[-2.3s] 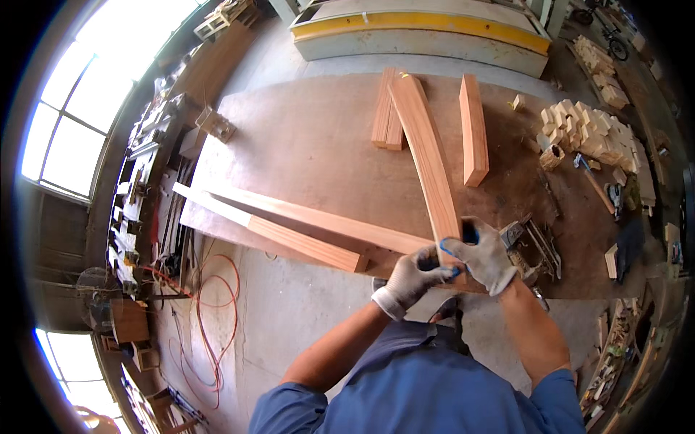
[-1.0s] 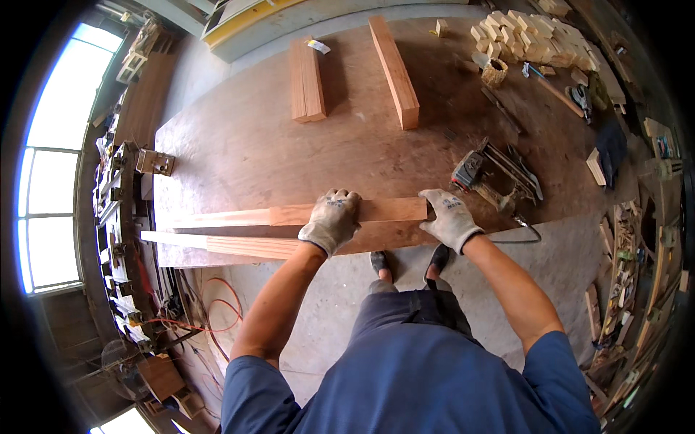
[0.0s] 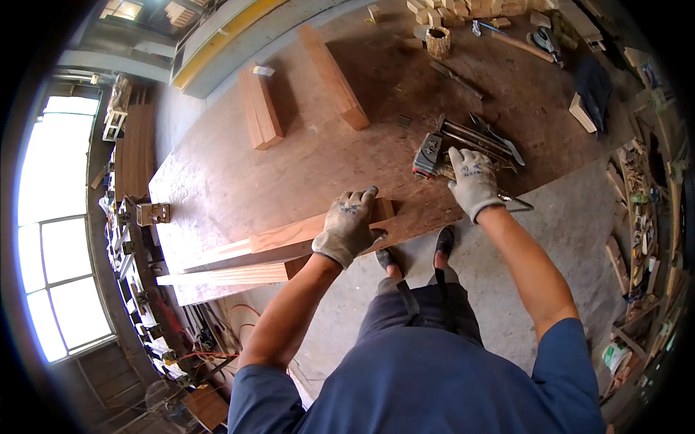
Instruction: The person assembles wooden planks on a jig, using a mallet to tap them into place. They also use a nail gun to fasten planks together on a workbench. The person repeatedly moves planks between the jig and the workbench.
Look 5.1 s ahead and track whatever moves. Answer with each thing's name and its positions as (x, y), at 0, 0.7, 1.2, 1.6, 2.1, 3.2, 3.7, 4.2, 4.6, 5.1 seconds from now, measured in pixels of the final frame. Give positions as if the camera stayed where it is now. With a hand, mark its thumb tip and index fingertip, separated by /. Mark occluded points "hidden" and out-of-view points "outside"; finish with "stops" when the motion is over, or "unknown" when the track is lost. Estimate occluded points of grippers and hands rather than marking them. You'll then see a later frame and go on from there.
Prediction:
gray pneumatic nail gun: (447, 157) (457, 175) (451, 191) (436, 189) (432, 189) (435, 192) (436, 190) (435, 193) (439, 196) (438, 198)
left hand: (379, 232)/(372, 189) (377, 224)/(374, 201) stops
right hand: (454, 181)/(452, 150) (455, 195)/(456, 173) (449, 217)/(450, 210) (441, 212)/(439, 207) (439, 212)/(438, 206) (445, 217)/(441, 211) (446, 215)/(442, 209) (444, 217)/(441, 210) (448, 223)/(446, 215) (446, 221)/(444, 216)

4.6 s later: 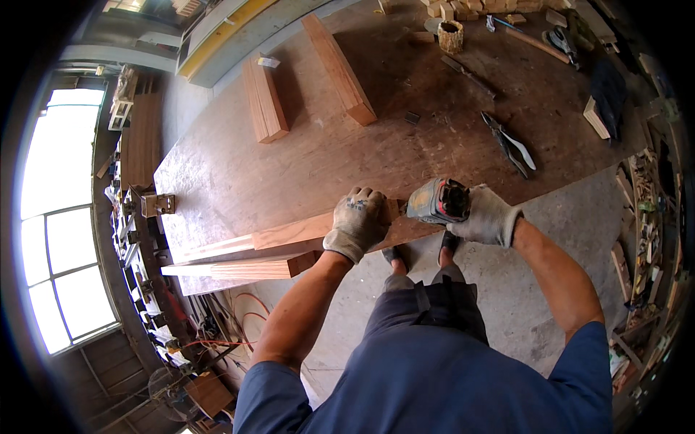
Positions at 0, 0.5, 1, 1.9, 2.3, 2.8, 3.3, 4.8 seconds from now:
short wooden block: (321, 226) (322, 226) (345, 217) (419, 191) (436, 187) (436, 187) (442, 185) (451, 181)
gray pneumatic nail gun: (445, 203) (444, 205) (489, 193) (278, 179) (234, 209) (240, 225) (243, 230) (250, 236)
left hand: (385, 221)/(380, 202) (385, 220)/(380, 202) (419, 209)/(417, 199) (372, 203)/(372, 197) (383, 199)/(384, 193) (381, 190)/(384, 187) (385, 182)/(391, 180) (393, 182)/(395, 170)
right hand: (454, 227)/(452, 217) (452, 224)/(450, 219) (497, 206)/(489, 179) (336, 179)/(336, 155) (283, 198)/(285, 182) (283, 208)/(290, 197) (281, 212)/(288, 200) (286, 217)/(292, 195)

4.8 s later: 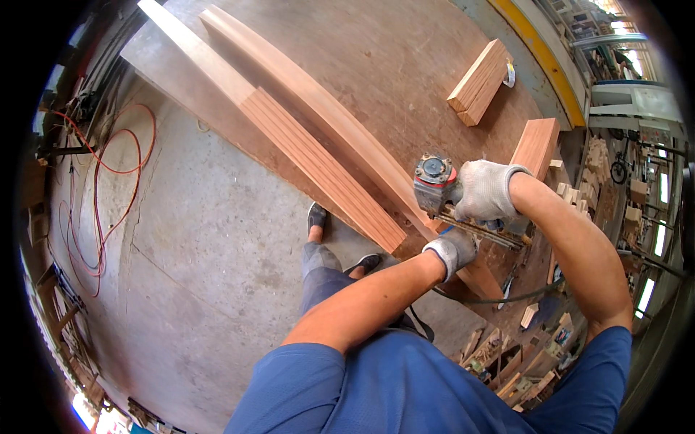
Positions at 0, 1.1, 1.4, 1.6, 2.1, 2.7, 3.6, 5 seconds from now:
short wooden block: (474, 271) (450, 252) (454, 250) (455, 247) (467, 254) (464, 258) hidden hidden
long wooden plank: (353, 139) (353, 139) (353, 139) (353, 139) (338, 123) (350, 138) (285, 82) (108, 299)
long wooden plank with attached block: (252, 102) (252, 102) (252, 102) (252, 102) (244, 101) (223, 124) (233, 343) (218, 348)
gray pneumatic nail gun: (445, 193) (509, 267) (505, 268) (520, 270) (526, 283) (526, 283) hidden hidden
left hand: (471, 246)/(471, 237) (441, 232)/(442, 229) (445, 236)/(452, 225) (425, 218)/(440, 189) (231, 118)/(249, 81) (218, 121)/(221, 116) (254, 360)/(244, 357) (220, 342)/(232, 340)
right hand: (463, 214)/(476, 204) (497, 268)/(507, 258) (500, 256)/(510, 245) (501, 233)/(512, 220) (396, 199)/(405, 174) (387, 204)/(400, 186) (371, 149)/(378, 125) (117, 289)/(114, 278)

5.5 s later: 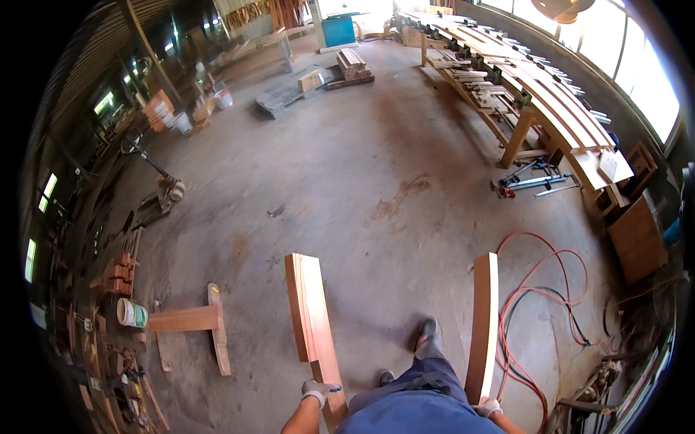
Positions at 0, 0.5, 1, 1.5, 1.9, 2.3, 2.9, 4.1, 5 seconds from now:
short wooden block: hidden hidden hidden hidden (447, 103) (430, 56) (428, 31) (427, 34) hidden
long wooden plank: (482, 353) (486, 236) (457, 162) (432, 115) (424, 74) (417, 42) (419, 22) (451, 29) (452, 31)
long wooden plank with attached block: (323, 363) (346, 290) (348, 191) (340, 145) (358, 112) (355, 78) (364, 62) (407, 8) (446, 16)
left hand: (337, 386)/(321, 386) (355, 313)/(338, 316) (358, 213)/(344, 221) (348, 161)/(334, 168) (363, 122)/(353, 127) (357, 86)/(351, 90) (357, 72)/(354, 71) (397, 11)/(397, 10) (444, 17)/(446, 17)
right hand: (464, 407)/(479, 406) (482, 279)/(491, 281) (458, 199)/(470, 204) (439, 144)/(448, 149) (427, 92)/(435, 95) (417, 53)/(425, 56) (418, 27)/(426, 32) (446, 31)/(456, 34) (444, 38)/(449, 40)

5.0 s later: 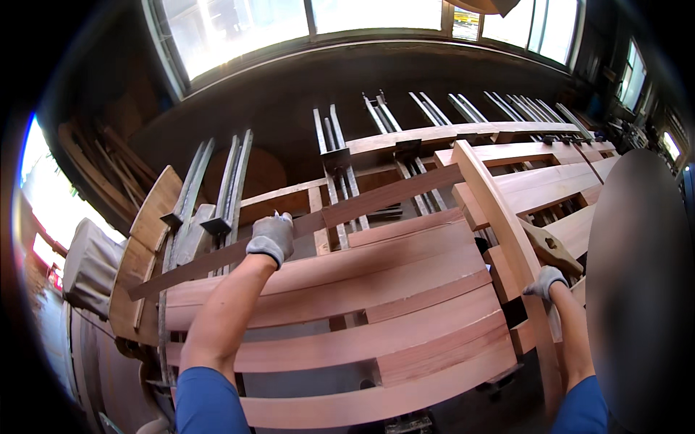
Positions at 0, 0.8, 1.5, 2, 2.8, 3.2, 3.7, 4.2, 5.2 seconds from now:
long wooden plank: (521, 260) (517, 246) (516, 242) (515, 243) (510, 234) (507, 232) (518, 247) (537, 267) (523, 287)
long wooden plank with attached block: (309, 224) (331, 225) (338, 222) (342, 229) (334, 229) (336, 229) stops
tapered wooden mallet with a hole: (552, 247) (552, 247) (552, 247) (552, 247) (552, 247) (552, 247) (552, 247) (552, 247) (540, 239)
left hand: (282, 235)/(282, 227) (300, 241)/(302, 229) (334, 208)/(315, 221) (341, 219)/(320, 231) (393, 214)/(375, 191) (396, 214)/(378, 197) (394, 235)/(375, 205) (392, 323)/(381, 293) outside/(326, 433)
right hand: (524, 295)/(542, 280) (528, 300)/(550, 287) (529, 302)/(551, 289) (528, 303)/(551, 290) (542, 298)/(550, 281) (540, 298)/(546, 282) (529, 296)/(545, 284) (524, 289)/(542, 278) (561, 271)/(562, 268)

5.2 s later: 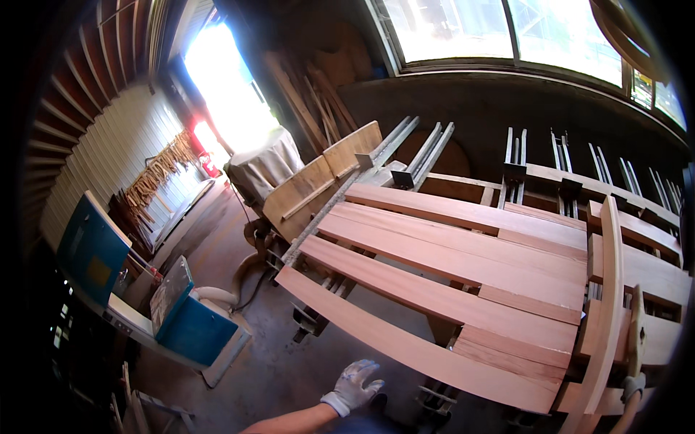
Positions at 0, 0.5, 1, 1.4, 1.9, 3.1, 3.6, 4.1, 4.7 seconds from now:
tapered wooden mallet with a hole: (636, 334) (661, 302) (413, 316) (395, 311) (393, 310) (397, 313) (401, 313) (401, 312) (372, 331)
metal clamp screw handle: (300, 334) (303, 336) (307, 336) (306, 335) (305, 334) (316, 340) (315, 336) (314, 342) (297, 324)
left hand: (380, 382)/(376, 365) (320, 345)/(302, 339) (330, 345)/(326, 339) (321, 334)/(322, 337) (324, 341)/(319, 336) (321, 332)/(332, 341) (326, 346)/(325, 345) (327, 347)/(332, 347) (315, 288)/(322, 279)
right hand: (631, 379)/(633, 377) (614, 381)/(620, 374) (399, 368)/(428, 365) (393, 357)/(421, 352) (393, 356)/(421, 351) (394, 357)/(424, 352) (398, 360)/(424, 351) (402, 362)/(425, 352) (344, 373)/(360, 377)

